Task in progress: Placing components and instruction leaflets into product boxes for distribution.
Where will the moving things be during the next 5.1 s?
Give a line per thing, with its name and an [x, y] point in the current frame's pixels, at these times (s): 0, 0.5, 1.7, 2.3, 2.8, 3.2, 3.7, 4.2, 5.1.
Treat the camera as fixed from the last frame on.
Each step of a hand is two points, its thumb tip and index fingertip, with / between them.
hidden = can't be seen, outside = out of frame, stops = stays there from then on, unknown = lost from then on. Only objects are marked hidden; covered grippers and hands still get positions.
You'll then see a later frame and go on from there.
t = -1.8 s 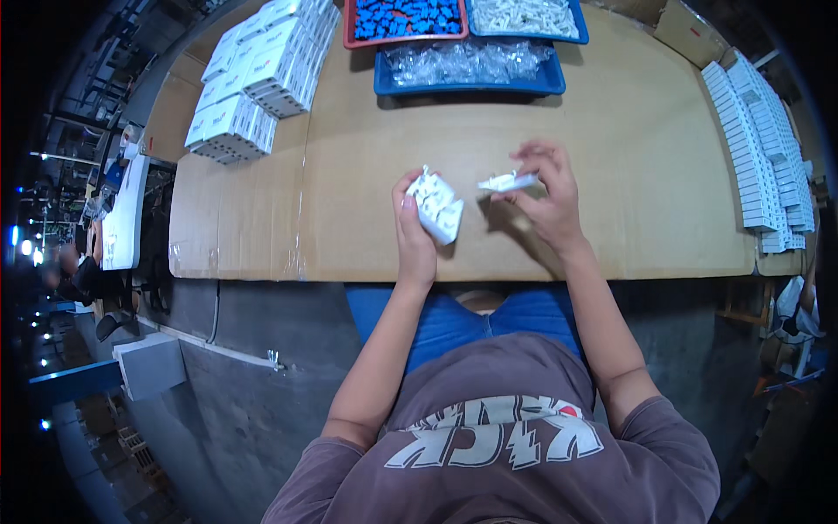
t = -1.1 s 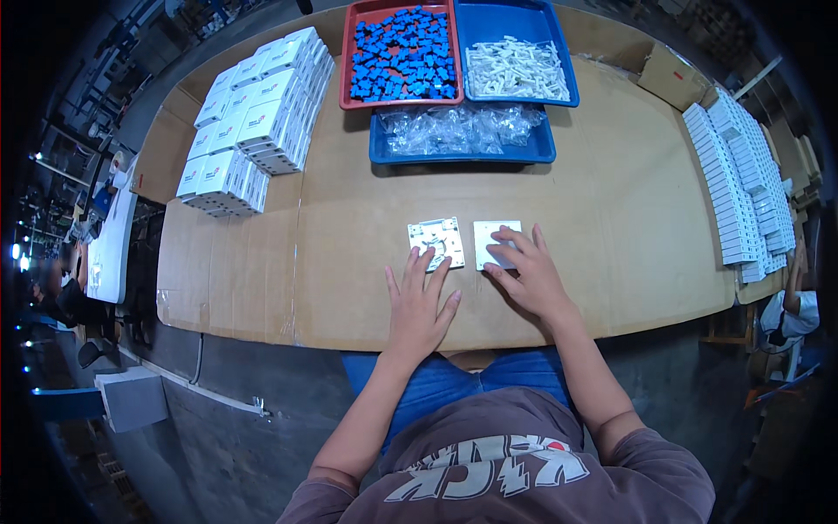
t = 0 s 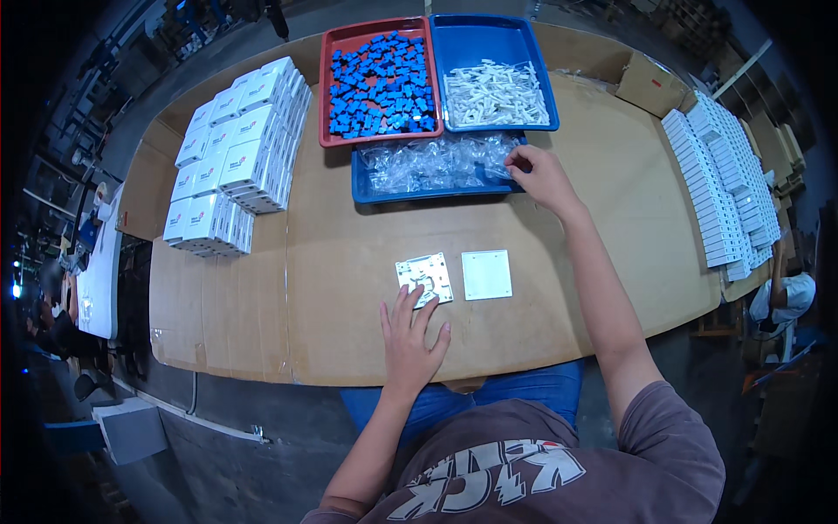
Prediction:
small clear zip bag: [504, 166] [541, 120] [479, 230] [453, 243] [458, 245] [480, 234] [432, 247] [443, 254] [442, 264]
left hand: [446, 327]/[435, 302] [443, 328]/[435, 306] [468, 221]/[469, 223] [436, 235]/[445, 241] [438, 239]/[449, 246] [419, 238]/[434, 239] [432, 249]/[432, 246] [442, 254]/[441, 247] [432, 248]/[437, 248]
right hand: [511, 170]/[511, 164] [538, 121]/[535, 115] [497, 223]/[496, 219] [461, 242]/[455, 244] [460, 231]/[446, 240] [493, 206]/[479, 220] [477, 221]/[485, 210] [453, 247]/[447, 240] [450, 264]/[445, 256]

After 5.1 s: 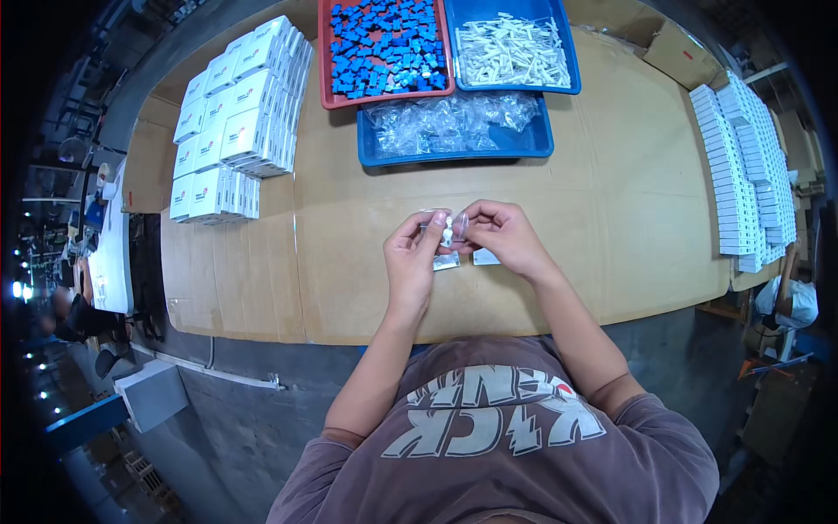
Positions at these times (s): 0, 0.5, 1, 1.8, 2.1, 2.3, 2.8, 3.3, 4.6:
small clear zip bag: [452, 231] [453, 237] [453, 233] [453, 244] [422, 241] [413, 248] [442, 286] [432, 288] [456, 244]
small metal screw: hidden hidden hidden hidden hidden hidden hidden outside [467, 216]
left hand: [441, 216]/[447, 214] [474, 251]/[460, 212] [468, 240]/[457, 213] [470, 251]/[464, 225] [417, 232]/[425, 221] [391, 238]/[417, 224] [427, 271]/[455, 274] [416, 271]/[445, 277] [439, 226]/[467, 227]
right hand: [459, 230]/[455, 221] [467, 223]/[458, 221] [481, 209]/[469, 214] [485, 215]/[456, 244] [522, 130]/[508, 132] [543, 63]/[538, 60] [519, 23]/[517, 21] outside [475, 214]/[474, 207]

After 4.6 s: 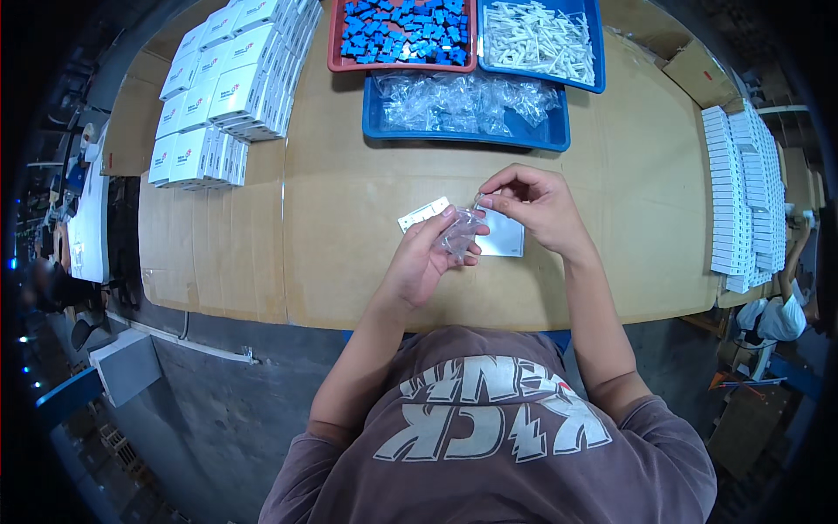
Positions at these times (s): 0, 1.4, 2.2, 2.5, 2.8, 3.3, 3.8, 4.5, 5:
small clear zip bag: [460, 232] [459, 235] [455, 248] [452, 223] [462, 216] [469, 226] [468, 224] [465, 228] [475, 262]
small metal screw: [477, 203] [454, 251] [449, 262] [446, 240] [454, 232] hidden hidden hidden hidden
white plastic wall plug: hidden hidden [574, 32] [546, 100] [493, 185] [477, 219] [464, 237] [459, 241] [468, 273]
left hand: [443, 210]/[473, 214] [444, 212]/[475, 221] [442, 227]/[471, 233] [432, 203]/[467, 204] [446, 195]/[478, 199] [459, 207]/[481, 212] [460, 204]/[483, 208] [451, 205]/[483, 215] [464, 240]/[492, 251]
right hand: [486, 202]/[485, 194] [489, 176]/[479, 179] [568, 32]/[569, 24] [544, 103]/[541, 92] [498, 186]/[495, 175] [490, 215]/[481, 206] [486, 199]/[468, 214] [524, 128]/[513, 135] [555, 13]/[554, 10]

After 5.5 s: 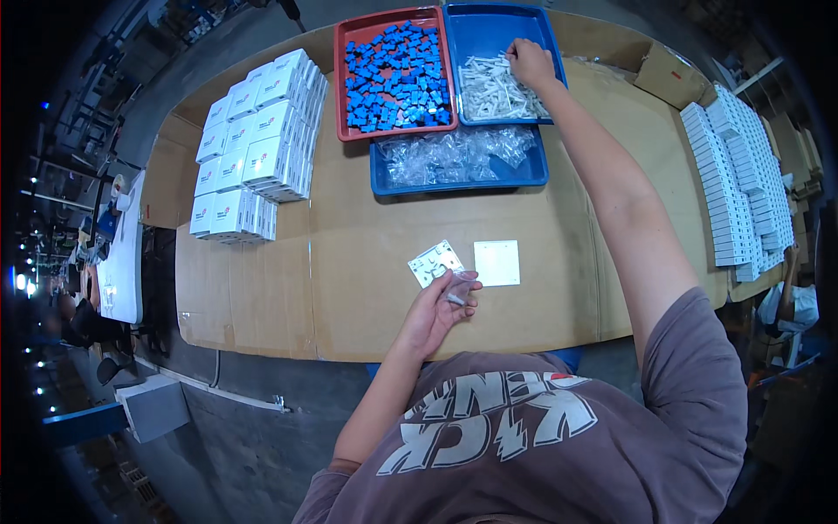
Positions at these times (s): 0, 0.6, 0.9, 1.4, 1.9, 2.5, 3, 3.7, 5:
small clear zip bag: [460, 287] [463, 254] [465, 251] [469, 259] [457, 266] [464, 277] [454, 256] [470, 256] [464, 270]
white plastic wall plug: [456, 299] [458, 266] [460, 263] [462, 271] [453, 276] [459, 286] [451, 266] hidden hidden
small metal screw: hidden [515, 142] [488, 222] [468, 241] hidden hidden hidden hidden hidden
white plastic wall plug: hidden hidden hidden hidden hidden [525, 83] [529, 79] [475, 241] hidden
left hand: [445, 274]/[473, 276] [443, 238]/[474, 239] [449, 238]/[478, 238] [456, 245]/[476, 246] [443, 251]/[471, 256] [450, 264]/[476, 266] [430, 243]/[464, 243] [458, 242]/[480, 245] [452, 247]/[476, 256]
right hand: [509, 54]/[512, 55] [516, 144]/[512, 140] [495, 218]/[491, 213] [475, 238]/[466, 250] [491, 179]/[485, 184] [524, 85]/[520, 76] [529, 82]/[528, 78] [481, 240]/[478, 237] [466, 255]/[457, 263]

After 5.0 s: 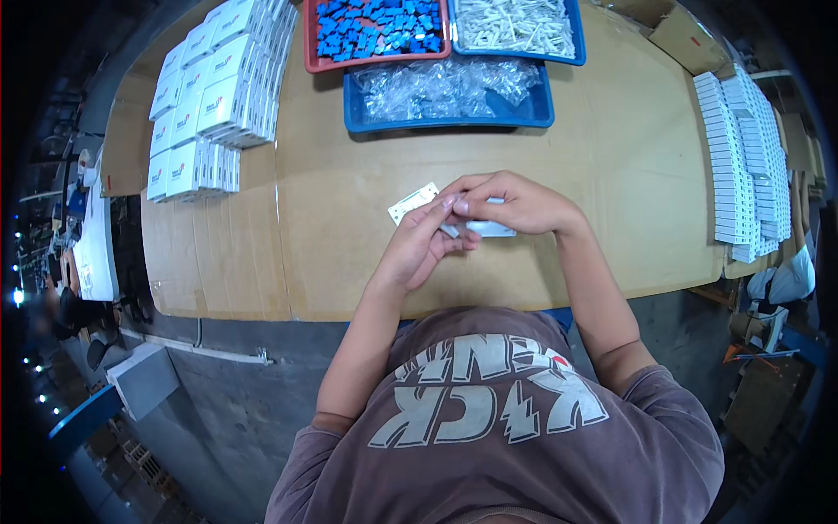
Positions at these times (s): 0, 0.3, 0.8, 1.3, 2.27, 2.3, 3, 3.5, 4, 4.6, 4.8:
small clear zip bag: [454, 220] [453, 217] [454, 220] [453, 212] [456, 204] [456, 206] [457, 210] [460, 206] [454, 198] stops
small fastener: hidden hidden [525, 45] [558, 35] [483, 182] [477, 185] [458, 189] hidden hidden hidden hidden
left hand: [440, 193]/[468, 203] [440, 201]/[465, 202] [436, 206]/[466, 205] [429, 197]/[466, 193] [433, 191]/[463, 191] [433, 191]/[462, 191] [441, 195]/[460, 195] [457, 203]/[474, 204] [444, 192]/[441, 182] [437, 185]/[437, 179] [437, 188]/[437, 182]
right hand: [459, 205]/[446, 213] [477, 174]/[467, 181] [526, 44]/[532, 47] [556, 36]/[557, 37] [495, 180]/[492, 176] [490, 186]/[488, 182] [470, 193]/[464, 191] [474, 200]/[476, 193] [459, 190]/[457, 164] [467, 180]/[461, 176] [466, 182]/[463, 177]

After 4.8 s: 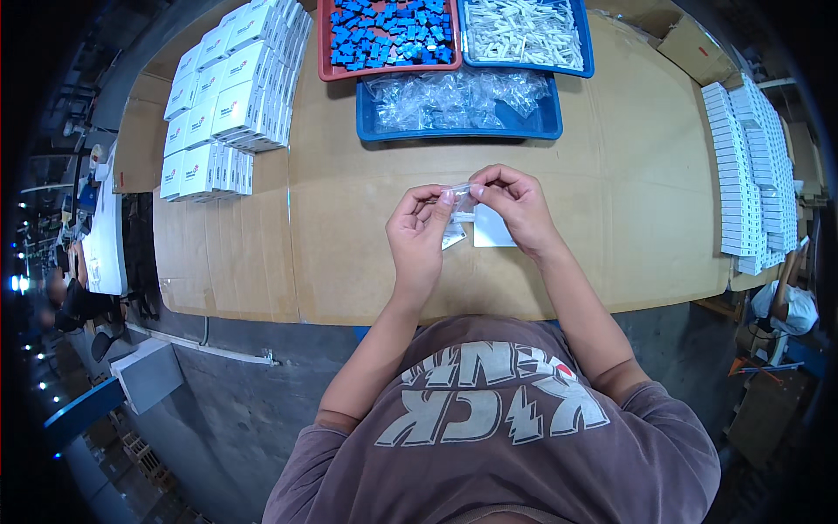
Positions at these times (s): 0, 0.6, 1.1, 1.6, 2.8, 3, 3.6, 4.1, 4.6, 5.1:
small clear zip bag: [461, 203] [464, 206] [467, 212] [471, 221] [475, 204] [473, 205] [447, 197] [438, 203] [435, 209] [436, 224]
left hand: [446, 197]/[447, 191] [451, 203]/[451, 192] [455, 204]/[457, 196] [451, 208]/[461, 214] [454, 214]/[453, 207] [458, 217]/[457, 213] [440, 206]/[429, 184] [437, 215]/[433, 195] [426, 213]/[421, 195] [429, 231]/[426, 218]
right hand: [474, 191]/[472, 187] [471, 197]/[467, 190] [468, 200]/[465, 195] [483, 212]/[484, 210] [468, 221]/[465, 190] [464, 217]/[460, 190] [462, 206]/[456, 183] [460, 210]/[450, 192] [453, 212]/[445, 197] [452, 224]/[447, 209]

